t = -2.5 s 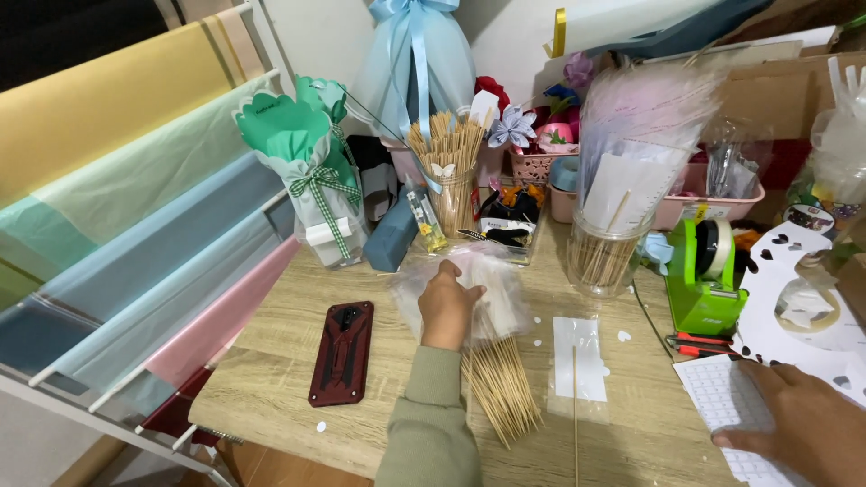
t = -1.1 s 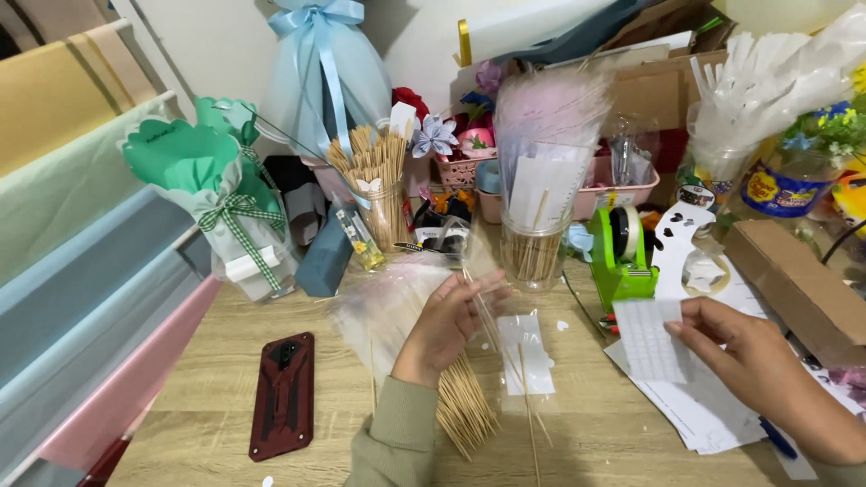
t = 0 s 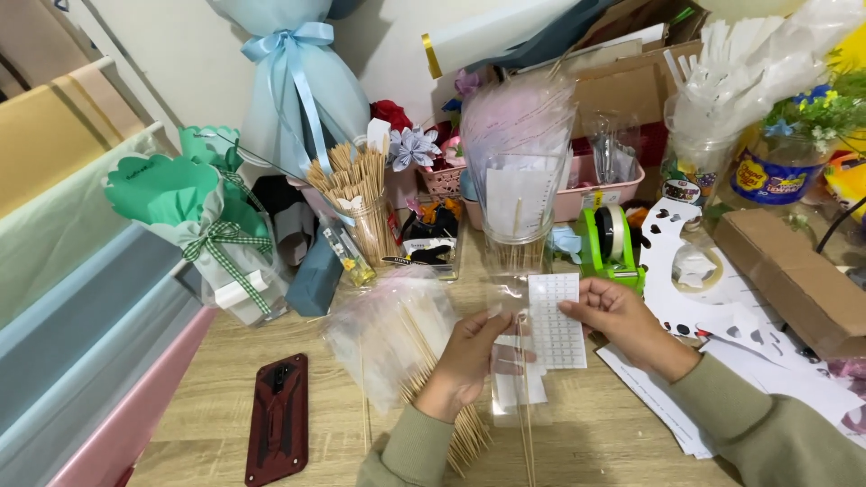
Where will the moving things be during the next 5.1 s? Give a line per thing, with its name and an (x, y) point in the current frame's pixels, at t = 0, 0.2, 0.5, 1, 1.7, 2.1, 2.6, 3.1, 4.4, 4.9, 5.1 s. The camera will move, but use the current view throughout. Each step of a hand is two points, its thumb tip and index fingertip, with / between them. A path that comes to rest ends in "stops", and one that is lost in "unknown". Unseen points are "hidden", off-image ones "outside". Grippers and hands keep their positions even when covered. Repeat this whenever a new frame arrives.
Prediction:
grid-printed paper slip: (556, 321) (558, 322) (555, 331) (600, 266) (564, 297) (563, 311) (562, 317) (564, 335) (560, 383) (551, 363) (511, 331)
clear plastic sleeve on a skewer: (518, 354) (521, 356) (519, 366) (524, 376) (534, 374) (547, 361) (549, 366) (555, 375) (560, 386) (550, 366) (512, 334)
left hand: (508, 312)/(527, 314) (518, 320)/(530, 328) (506, 310)/(526, 320) (516, 319)/(528, 319) (531, 325)/(544, 328) (539, 333)/(551, 336) (541, 331)/(553, 335) (547, 335)/(560, 343) (539, 327)/(549, 309) (547, 355)/(534, 311) (511, 327)/(486, 282)
right hand: (564, 307)/(562, 306) (566, 309)/(564, 307) (559, 317)/(556, 315) (620, 255)/(619, 252) (596, 290)/(596, 279) (576, 304)/(580, 307) (576, 308)/(569, 305) (579, 299)/(569, 276) (560, 327)/(559, 329) (576, 310)/(569, 262) (602, 277)/(601, 242)

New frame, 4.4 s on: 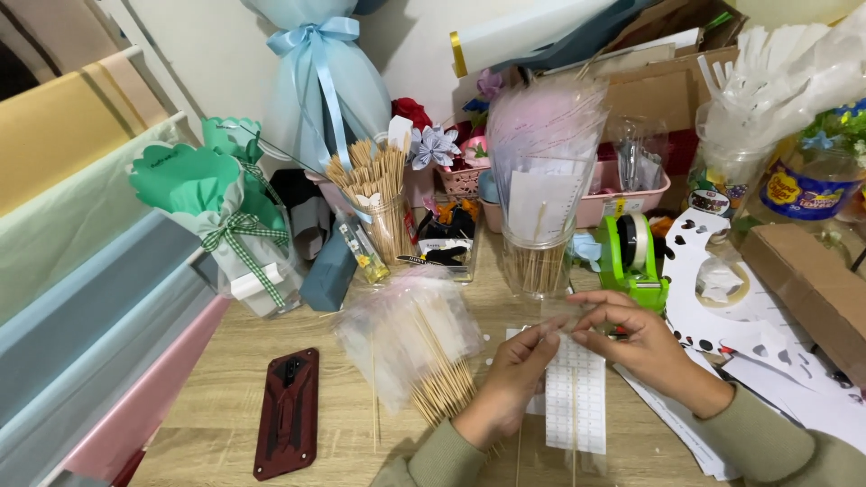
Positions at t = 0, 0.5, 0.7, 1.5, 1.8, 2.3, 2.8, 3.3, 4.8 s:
grid-printed paper slip: (575, 394) (566, 373) (528, 338) (532, 383) stops
clear plastic sleeve on a skewer: (575, 396) (565, 375) (527, 341) (531, 383) stops
white paper slip with a line of text: hidden hidden hidden (659, 387) (667, 392) (667, 374) (653, 330) (628, 328) (605, 298)
clear plastic sleeve on a skewer: hidden hidden hidden hidden hidden (408, 319) (416, 306) (525, 361) (562, 404)
left hand: (557, 336)/(567, 317) (564, 365)/(551, 318) (528, 334)/(503, 287) (429, 303)/(399, 305) (423, 321)/(389, 317) (397, 309)/(359, 280) (416, 294)/(371, 261) (509, 315)/(517, 335) (560, 346)/(572, 339)
right hand: (579, 337)/(577, 339) (596, 320)/(590, 270) (624, 287)/(624, 251) (629, 347)/(649, 337) (655, 396)/(648, 331) (663, 361)/(650, 333) (658, 298)/(655, 309) (627, 297)/(619, 293) (649, 291)/(645, 282)

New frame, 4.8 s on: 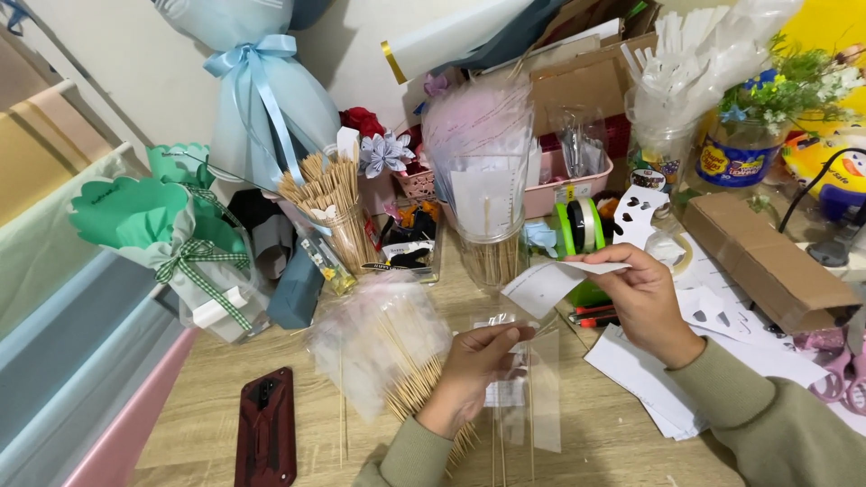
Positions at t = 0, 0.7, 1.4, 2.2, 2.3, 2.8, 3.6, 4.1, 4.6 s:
white paper slip with a line of text: (555, 283) (542, 324) (542, 357) (543, 394) (538, 370) (492, 344) (486, 369) stops
clear plastic sleeve on a skewer: (529, 390) (532, 373) (541, 378) (543, 395) (538, 373) (492, 347) (486, 371) stops
white paper slip with a printed edge: hidden hidden hidden hidden hidden hidden (635, 356) (642, 349) (654, 351)
left hand: (517, 334)/(528, 325) (521, 337)/(530, 335) (528, 340)/(536, 339) (531, 347)/(534, 317) (542, 365)/(536, 326) (497, 343)/(489, 310) (390, 323)/(356, 329) (351, 342)/(327, 344) (360, 325)/(324, 324)
right hand: (592, 271)/(586, 263) (555, 301)/(546, 296) (549, 308)/(543, 300) (543, 333)/(544, 335) (550, 311)/(546, 314) (581, 269)/(563, 258) (633, 368)/(649, 338) (652, 381)/(656, 332) (663, 356)/(657, 339)

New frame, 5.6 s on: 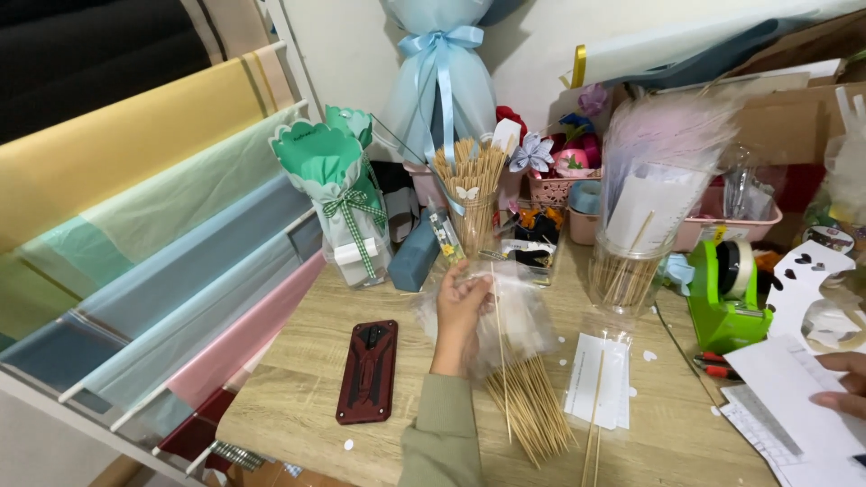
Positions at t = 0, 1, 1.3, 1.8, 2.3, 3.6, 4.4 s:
white paper slip with a printed edge: (792, 392) (660, 317) (666, 317) (665, 315) (699, 305) (659, 321) (672, 344)
clear plastic sleeve on a skewer: (490, 308) (598, 358) (600, 359) (601, 370) (613, 381) (650, 389) (659, 396)
left hand: (488, 281)/(469, 261) (573, 313)/(590, 318) (581, 318)/(586, 296) (595, 329)/(595, 331) (626, 353)/(627, 347) (635, 355)/(651, 348) (646, 370)/(658, 360)
right hand: (811, 392)/(811, 359) (670, 323)/(673, 321) (674, 319)/(685, 327) (676, 319)/(672, 317) (700, 317)/(697, 302) (671, 330)/(667, 317) (690, 309)/(676, 300)

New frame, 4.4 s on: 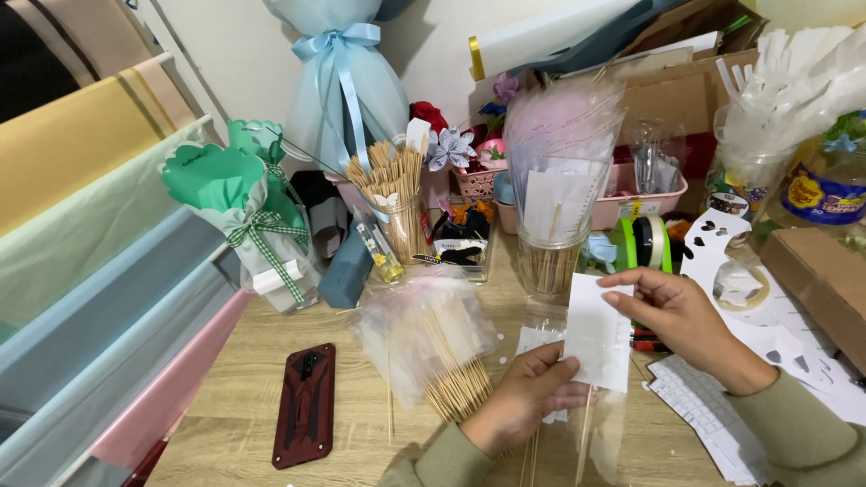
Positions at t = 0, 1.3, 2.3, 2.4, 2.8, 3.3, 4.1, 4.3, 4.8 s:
white paper slip with a printed edge: (598, 331) (592, 364) (589, 378) (588, 383) (586, 388) (612, 348) (614, 294) (608, 293) (603, 293)
clear plastic sleeve on a skewer: (591, 386) (590, 388) (588, 390) (589, 392) (587, 395) (609, 359) (608, 296) (604, 296) (600, 295)
left hand: (577, 362)/(589, 347) (579, 366)/(587, 348) (592, 388)/(589, 336) (589, 385)/(586, 337) (589, 386)/(575, 324) (602, 414)/(600, 341) (505, 328)/(514, 318) (503, 323)/(509, 312) (504, 320)/(510, 311)
right hand: (609, 296)/(596, 288) (595, 317)/(586, 314) (593, 327)/(582, 326) (592, 333)/(580, 329) (583, 342)/(574, 341) (631, 299)/(615, 278) (662, 279)/(648, 244) (658, 281)/(648, 247) (662, 284)/(644, 252)

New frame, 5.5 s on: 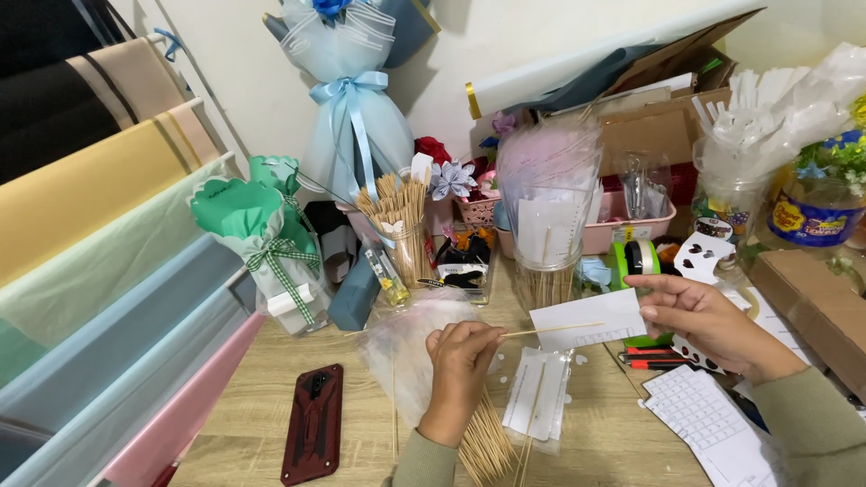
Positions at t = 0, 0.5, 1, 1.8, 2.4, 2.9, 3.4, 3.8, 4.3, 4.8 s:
white paper slip with a printed edge: (589, 319) (602, 316) (547, 377) (550, 398) stops
clear plastic sleeve on a skewer: (586, 322) (599, 318) (546, 380) (550, 400) stops
grid-printed paper slip: (704, 421) (704, 421) (704, 421) (704, 421) (704, 421) (704, 421) (688, 422) (681, 372) (550, 286) (480, 296)
clear plastic sleeve on a skewer: hidden hidden hidden hidden hidden hidden (433, 332) (484, 359) (522, 385) (520, 393)
left hand: (501, 341)/(506, 332) (525, 364)/(536, 345) (498, 448)/(506, 419) (550, 461)/(523, 446) (565, 427)/(529, 443) (432, 335)/(410, 348) (422, 311)/(411, 307) (458, 318)/(469, 313) (510, 341)/(529, 337) (520, 350)/(541, 350)
right hand: (646, 312)/(624, 281) (669, 287)/(654, 260) (690, 267)/(673, 253) (690, 265)/(672, 254) (679, 275)/(662, 268) (697, 443)/(724, 408) (724, 429)/(724, 386) (730, 393)/(733, 382) (609, 301)/(602, 301) (537, 304)/(531, 308)

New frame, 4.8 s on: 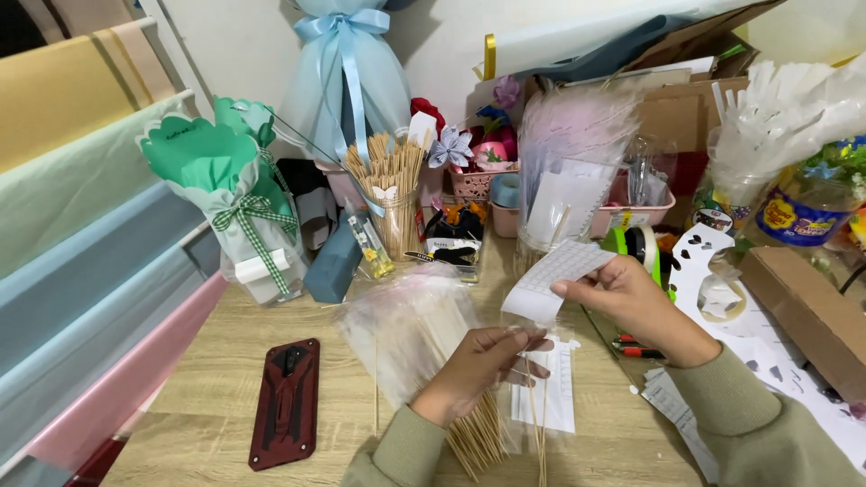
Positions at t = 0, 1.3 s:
left hand: (529, 334)/(547, 334) (535, 337)/(556, 350)

